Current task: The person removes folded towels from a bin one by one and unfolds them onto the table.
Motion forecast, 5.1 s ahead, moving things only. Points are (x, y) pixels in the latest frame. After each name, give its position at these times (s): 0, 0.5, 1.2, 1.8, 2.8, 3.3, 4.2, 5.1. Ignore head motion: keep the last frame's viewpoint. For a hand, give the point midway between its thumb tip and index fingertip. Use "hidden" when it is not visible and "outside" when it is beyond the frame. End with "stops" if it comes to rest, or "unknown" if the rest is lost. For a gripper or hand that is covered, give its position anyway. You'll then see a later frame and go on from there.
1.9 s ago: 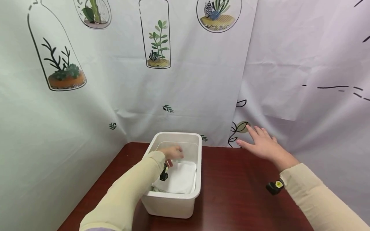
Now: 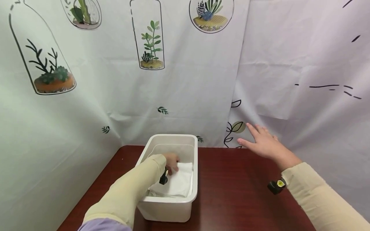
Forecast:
white towel: (175, 180) (175, 180) (175, 176) (174, 171) (174, 171) (174, 170) (173, 164) (173, 152)
left hand: (176, 170) (177, 168) (176, 162) (172, 158) (171, 158) (171, 158) (170, 152) (170, 140)

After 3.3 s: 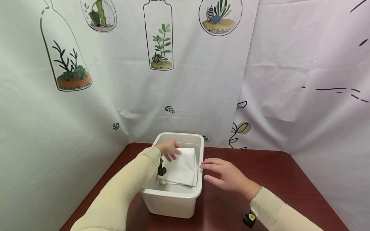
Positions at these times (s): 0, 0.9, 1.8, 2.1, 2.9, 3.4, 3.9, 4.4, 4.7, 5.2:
white towel: (180, 167) (179, 161) (179, 149) (182, 144) (189, 131) (200, 128) (210, 129) (219, 133) (224, 136) (232, 142)
left hand: (178, 155) (176, 150) (177, 138) (180, 132) (189, 117) (199, 113) (208, 115) (218, 118) (223, 121) (233, 128)
right hand: (200, 174) (198, 182) (198, 182) (198, 182) (200, 182) (210, 174) (225, 160) (239, 147) (247, 137) (253, 130)

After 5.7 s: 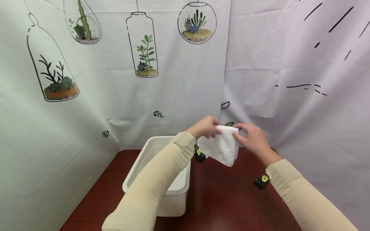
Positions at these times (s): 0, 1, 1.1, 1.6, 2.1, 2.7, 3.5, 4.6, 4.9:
white towel: (220, 145) (224, 148) (224, 148) (226, 149) (226, 153) (228, 160) (230, 172) stops
left hand: (220, 132) (209, 138) (209, 137) (210, 136) (211, 138) (213, 145) (214, 158) (214, 154) (213, 159)
right hand: (233, 131) (240, 133) (241, 134) (246, 136) (248, 141) (249, 147) (250, 157) (243, 157) (243, 159)

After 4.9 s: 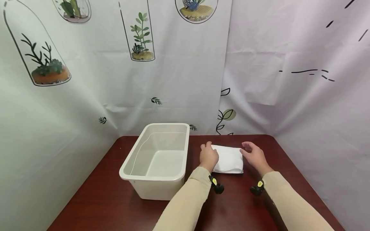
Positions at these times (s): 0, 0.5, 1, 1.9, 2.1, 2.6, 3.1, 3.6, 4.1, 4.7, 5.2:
white towel: (227, 159) (225, 159) (224, 159) (224, 161) (225, 162) (225, 166) stops
left hand: (211, 147) (209, 154) (210, 161) (210, 170) (210, 172) (210, 176) (208, 176) (203, 174) (205, 175) (209, 176) (210, 178)
right hand: (241, 148) (243, 152) (240, 159) (239, 167) (240, 167) (241, 169) (244, 172) (239, 181) (240, 173) (239, 159) (239, 151)

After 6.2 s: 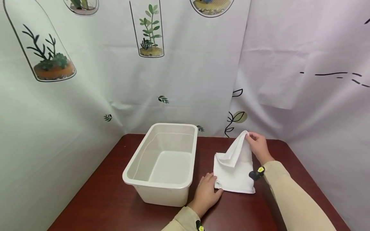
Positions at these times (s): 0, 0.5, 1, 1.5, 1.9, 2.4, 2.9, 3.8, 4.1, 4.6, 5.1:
left hand: (217, 187) (217, 187) (217, 188) (217, 187) (217, 187) (217, 188) (217, 188) (218, 189) (218, 185) (226, 173) (225, 158)
right hand: (245, 136) (247, 133) (251, 139) (252, 150) (248, 150) (247, 154) (247, 172) (245, 187) stops

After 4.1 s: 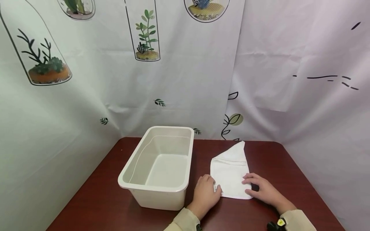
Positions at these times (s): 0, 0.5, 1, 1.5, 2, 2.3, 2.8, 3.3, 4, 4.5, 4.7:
left hand: (215, 188) (223, 175) (221, 161) (222, 160) (218, 155) (212, 153) (215, 158) (218, 151) (215, 153) (213, 164) (211, 170)

